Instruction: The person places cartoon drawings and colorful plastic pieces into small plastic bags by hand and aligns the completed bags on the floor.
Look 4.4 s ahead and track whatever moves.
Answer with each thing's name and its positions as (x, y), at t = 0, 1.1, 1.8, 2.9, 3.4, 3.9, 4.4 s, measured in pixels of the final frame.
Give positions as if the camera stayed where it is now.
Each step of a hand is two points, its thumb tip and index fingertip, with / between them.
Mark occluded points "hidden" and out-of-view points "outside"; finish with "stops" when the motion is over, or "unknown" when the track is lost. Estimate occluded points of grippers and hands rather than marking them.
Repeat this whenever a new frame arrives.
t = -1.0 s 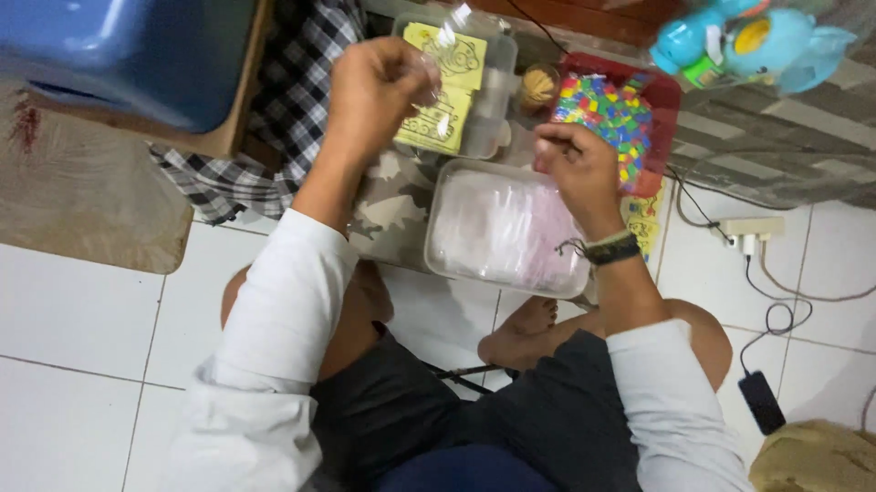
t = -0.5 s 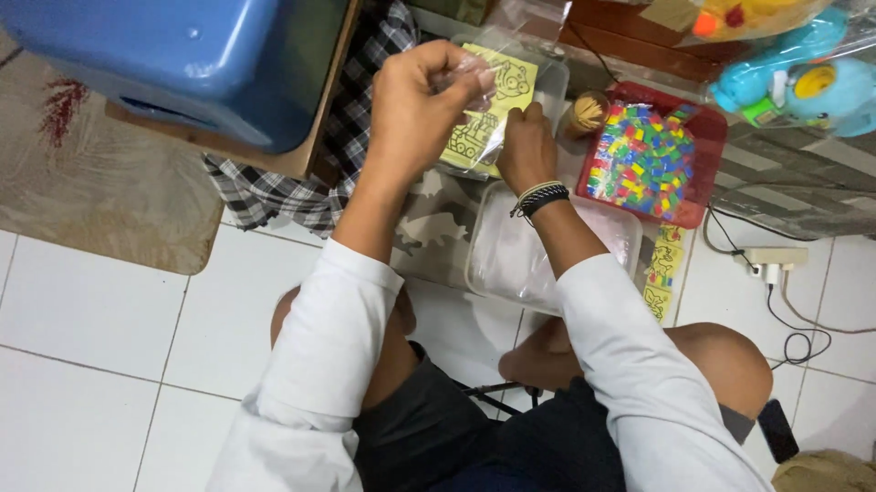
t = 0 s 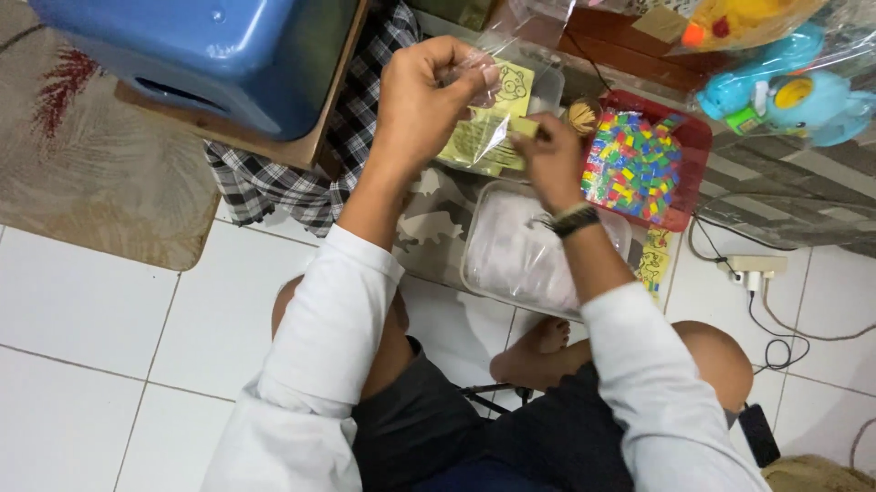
small clear plastic bag: (504, 68) (646, 205) (633, 208) (615, 192) (579, 134) (591, 157) (621, 179)
yellow tank drawing card: (489, 138) (768, 200) (709, 213) (634, 204) (601, 148) (611, 169) (640, 201)
strip of colorful plastic pieces: hidden hidden hidden hidden (621, 194) (671, 202) (752, 189)
left hand: (492, 78)/(488, 79) (624, 215)/(625, 209) (609, 227)/(608, 223) (584, 196)/(592, 183) (557, 146)/(566, 134) (560, 166)/(570, 151) (588, 195)/(591, 185)
right hand: (521, 143)/(522, 126) (725, 198)/(735, 196) (691, 201)/(717, 193) (700, 194)/(705, 187) (620, 200)/(624, 187) (682, 175)/(672, 166) (832, 178)/(787, 147)

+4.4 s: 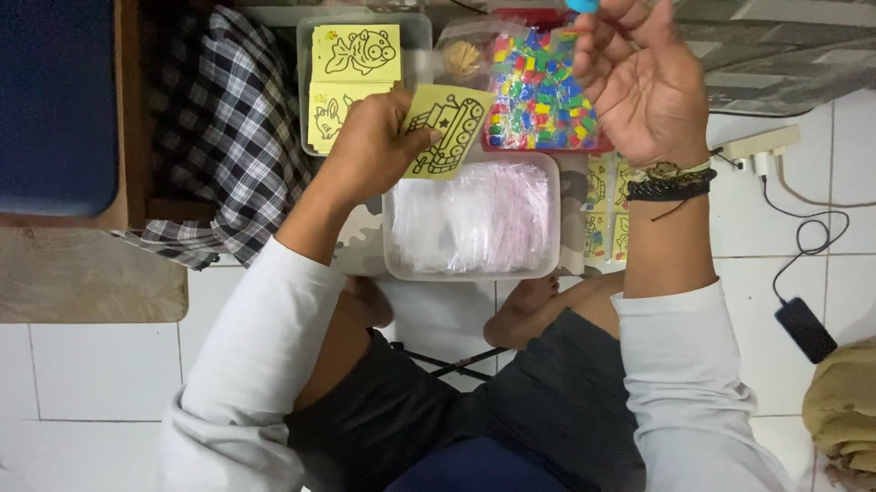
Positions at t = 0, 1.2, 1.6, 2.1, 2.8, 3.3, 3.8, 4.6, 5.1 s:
small clear plastic bag: (458, 109) (486, 115) (480, 112) (488, 116) (488, 116) (375, 45) (312, 37) (278, 31) (281, 38)
yellow tank drawing card: (446, 131) (470, 138) (462, 135) (469, 140) (474, 138) (373, 50) (310, 56) (278, 51) (278, 52)
strip of colorful plastic pieces: (586, 68) (517, 77) (595, 49) (538, 65) (489, 142) (407, 66) (335, 80) (301, 76) (299, 74)
left hand: (429, 140)/(431, 127) (452, 148)/(456, 134) (446, 145)/(449, 130) (451, 150)/(456, 134) (461, 152)/(469, 134) (370, 64)/(370, 43) (302, 75)/(296, 50) (273, 73)/(261, 45) (272, 72)/(261, 43)
right hand: (656, 20)/(607, 3) (527, 74)/(542, 61) (614, 37)/(632, 26) (565, 60)/(583, 57) (520, 88)/(524, 73) (525, 78)/(520, 62) (460, 55)/(462, 47) (454, 59)/(454, 46) (463, 41)/(459, 36)

